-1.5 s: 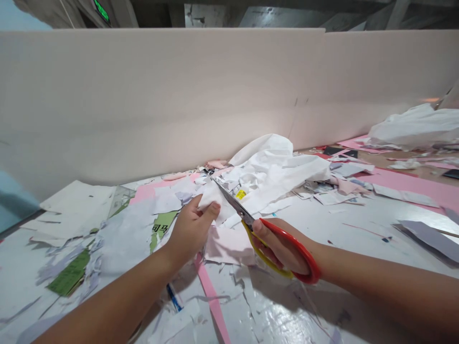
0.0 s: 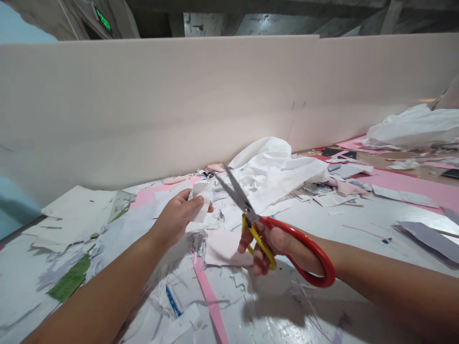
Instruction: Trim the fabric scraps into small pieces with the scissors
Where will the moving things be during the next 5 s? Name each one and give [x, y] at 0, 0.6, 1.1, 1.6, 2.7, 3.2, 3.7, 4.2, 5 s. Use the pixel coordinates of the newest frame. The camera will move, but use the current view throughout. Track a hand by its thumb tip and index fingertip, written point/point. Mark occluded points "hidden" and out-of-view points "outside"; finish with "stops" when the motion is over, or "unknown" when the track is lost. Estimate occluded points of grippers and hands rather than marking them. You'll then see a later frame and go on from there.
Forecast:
red and yellow scissors: [252, 216] [262, 204] [256, 210] [254, 218] [255, 221] [255, 207] [268, 197] [255, 207] [260, 205]
small white fabric scrap: [202, 199] [239, 240] [205, 194] [213, 209] [215, 208] [232, 234] [240, 226] [245, 246] [245, 241]
left hand: [205, 196]/[204, 198] [244, 234]/[239, 237] [207, 195]/[205, 193] [217, 206]/[214, 208] [217, 205]/[216, 209] [235, 226]/[232, 228] [232, 223]/[229, 224] [243, 236]/[242, 229] [239, 235]/[236, 229]
right hand: [271, 227]/[250, 249] [248, 229]/[253, 229] [253, 233]/[257, 225] [251, 241]/[264, 235] [249, 238]/[268, 239] [248, 237]/[256, 235] [253, 220]/[261, 218] [251, 236]/[256, 228] [251, 233]/[256, 226]

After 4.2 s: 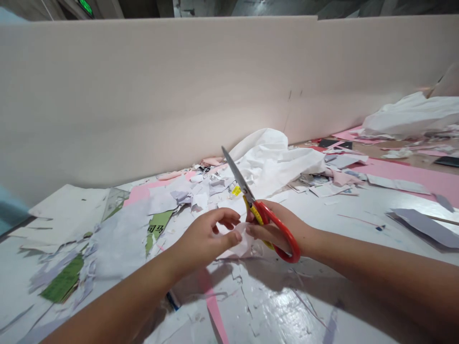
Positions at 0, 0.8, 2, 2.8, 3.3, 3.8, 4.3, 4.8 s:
red and yellow scissors: [251, 200] [256, 198] [251, 206] [243, 219] [245, 218] [246, 219] [246, 220] [242, 223]
small white fabric scrap: [241, 239] [241, 234] [191, 179] [202, 182] [204, 182] [203, 181] [201, 182] [202, 188]
left hand: [239, 230]/[239, 222] [235, 229]/[232, 223] [186, 177]/[179, 177] [201, 184]/[197, 183] [202, 185]/[196, 183] [201, 184]/[196, 184] [198, 185]/[193, 185] [202, 190]/[199, 196]
right hand: [247, 229]/[252, 221] [247, 226]/[252, 219] [246, 222]/[248, 235] [249, 230]/[251, 248] [250, 222]/[258, 251] [249, 223]/[260, 251] [248, 226]/[260, 251] [253, 247]/[247, 259]

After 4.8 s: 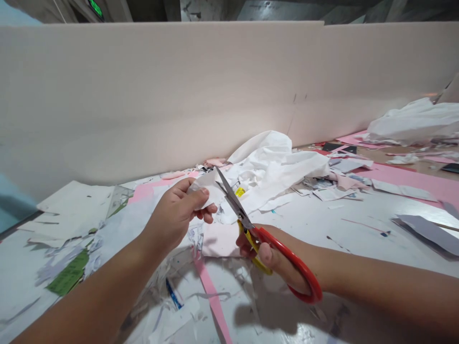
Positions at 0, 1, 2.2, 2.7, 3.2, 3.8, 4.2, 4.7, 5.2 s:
red and yellow scissors: [247, 224] [248, 224] [263, 200] [256, 210] [258, 213] [254, 213] [251, 215] [253, 212] [256, 209]
small white fabric scrap: [207, 188] [221, 203] [240, 223] [243, 245] [221, 210] [218, 205] [215, 189] [217, 171] [227, 168]
left hand: [207, 190]/[204, 195] [220, 202]/[215, 207] [240, 220]/[239, 226] [248, 242]/[248, 250] [222, 207]/[224, 210] [218, 203]/[220, 206] [215, 187]/[217, 191] [216, 173]/[217, 179] [226, 165]/[225, 177]
right hand: [259, 246]/[251, 260] [256, 234]/[258, 257] [249, 223]/[259, 238] [248, 232]/[256, 239] [253, 238]/[246, 229] [253, 228]/[245, 227] [250, 230]/[244, 231] [256, 223]/[260, 241] [256, 221]/[260, 239]

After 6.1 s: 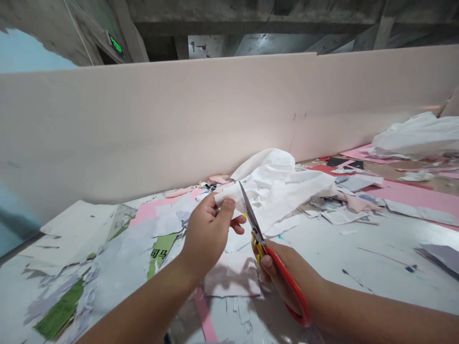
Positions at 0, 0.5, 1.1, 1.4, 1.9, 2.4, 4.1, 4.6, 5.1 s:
red and yellow scissors: [260, 240] [260, 239] [259, 237] [259, 238] [261, 237] [262, 239] [244, 229] [237, 228] [230, 227]
small white fabric scrap: [229, 197] [230, 198] [228, 198] [231, 199] [237, 208] [237, 208] [224, 271] [208, 257] [211, 264]
left hand: [234, 196]/[233, 206] [233, 194]/[232, 206] [232, 195]/[232, 207] [237, 200]/[235, 214] [241, 206]/[240, 219] [240, 204]/[237, 218] [223, 258]/[216, 266] [213, 258]/[212, 261] [217, 265]/[216, 264]
right hand: [259, 255]/[265, 273] [256, 254]/[268, 274] [267, 272]/[252, 258] [265, 269]/[254, 262] [268, 255]/[263, 268] [265, 254]/[264, 268] [241, 277]/[239, 260] unknown

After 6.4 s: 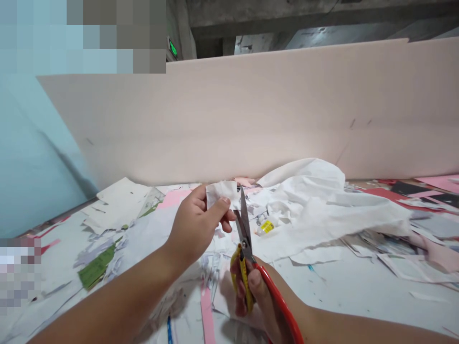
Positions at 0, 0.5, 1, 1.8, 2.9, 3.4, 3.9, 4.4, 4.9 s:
red and yellow scissors: [247, 252] [249, 250] [248, 250] [248, 251] [246, 252] [245, 257] [248, 254] [250, 251] [279, 233]
small white fabric scrap: [222, 195] [224, 197] [224, 197] [225, 196] [222, 196] [221, 197] [226, 203] [230, 210] [240, 219]
left hand: [229, 198]/[226, 203] [230, 200]/[228, 205] [231, 198]/[227, 204] [232, 198]/[228, 205] [228, 195]/[220, 189] [229, 197]/[220, 189] [233, 202]/[225, 194] [238, 209]/[230, 198] [241, 214]/[236, 210]
right hand: [249, 265]/[233, 283] [247, 266]/[236, 290] [246, 270]/[236, 292] [244, 272]/[239, 298] [241, 273]/[248, 316] [247, 287]/[236, 296] unknown

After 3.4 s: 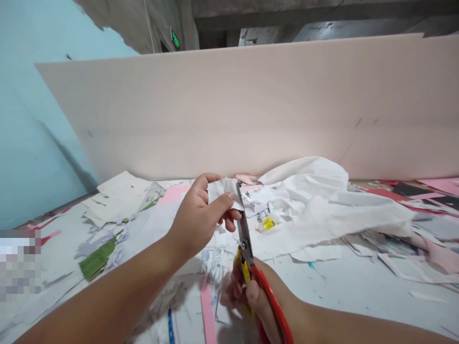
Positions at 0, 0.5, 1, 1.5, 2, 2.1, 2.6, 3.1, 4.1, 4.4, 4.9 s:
red and yellow scissors: [247, 253] [250, 250] [253, 247] [283, 229] [288, 203] [288, 201] [285, 205] [284, 206] [282, 210] [282, 209] [273, 213]
small white fabric scrap: [224, 192] [229, 198] [233, 205] [244, 215] [254, 235] [255, 235] [257, 234] [253, 236] [252, 241] [253, 240] [247, 241]
left hand: [233, 192]/[223, 184] [237, 197]/[228, 189] [241, 204]/[233, 193] [245, 210]/[239, 206] [256, 256]/[255, 223] [254, 256]/[253, 240] [250, 226]/[246, 231] [251, 225]/[242, 225] [249, 233]/[243, 238] [248, 232]/[241, 236] [245, 229]/[240, 231]

